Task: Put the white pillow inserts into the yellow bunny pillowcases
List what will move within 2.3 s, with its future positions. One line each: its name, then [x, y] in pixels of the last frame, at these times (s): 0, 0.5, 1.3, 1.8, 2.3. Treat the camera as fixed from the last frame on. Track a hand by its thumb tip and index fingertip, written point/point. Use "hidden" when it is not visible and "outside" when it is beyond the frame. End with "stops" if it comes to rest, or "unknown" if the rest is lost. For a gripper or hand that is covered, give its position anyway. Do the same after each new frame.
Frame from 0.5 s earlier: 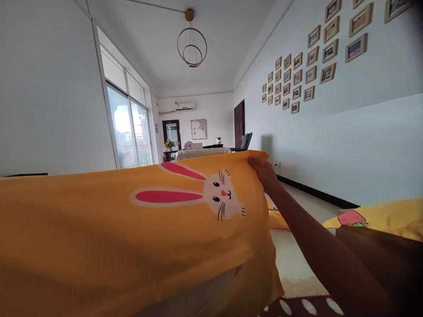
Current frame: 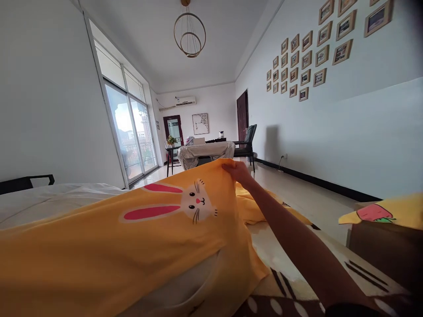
yellow bunny pillowcase: [152, 242] [178, 250] [186, 244] [162, 236] [171, 238]
white pillow insert: [175, 291] [136, 305] [147, 295] [145, 279] [154, 289]
right hand: [220, 166]/[226, 171] [217, 159]/[212, 158] [268, 281]/[259, 265] [246, 229]/[243, 232] [188, 289]/[186, 278]

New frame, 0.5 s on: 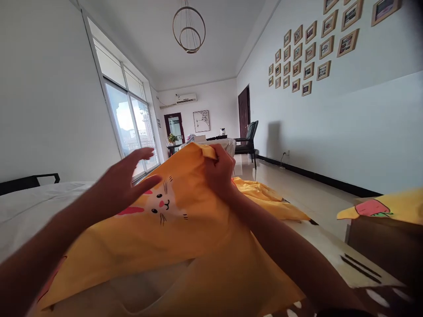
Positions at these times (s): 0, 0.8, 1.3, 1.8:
yellow bunny pillowcase: [172, 242] [181, 237] [161, 232] [167, 232]
white pillow insert: [132, 291] [143, 283] [145, 271] [152, 278]
left hand: [157, 176]/[148, 152] [194, 155]/[185, 161] unknown
right hand: [210, 157]/[205, 155] [260, 272]/[252, 258] [243, 224]/[240, 227] [183, 279]/[182, 269]

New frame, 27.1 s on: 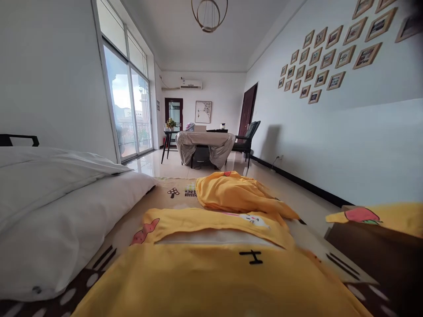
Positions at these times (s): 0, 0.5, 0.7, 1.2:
white pillow insert: [211, 238] [211, 238] [211, 238] [202, 241]

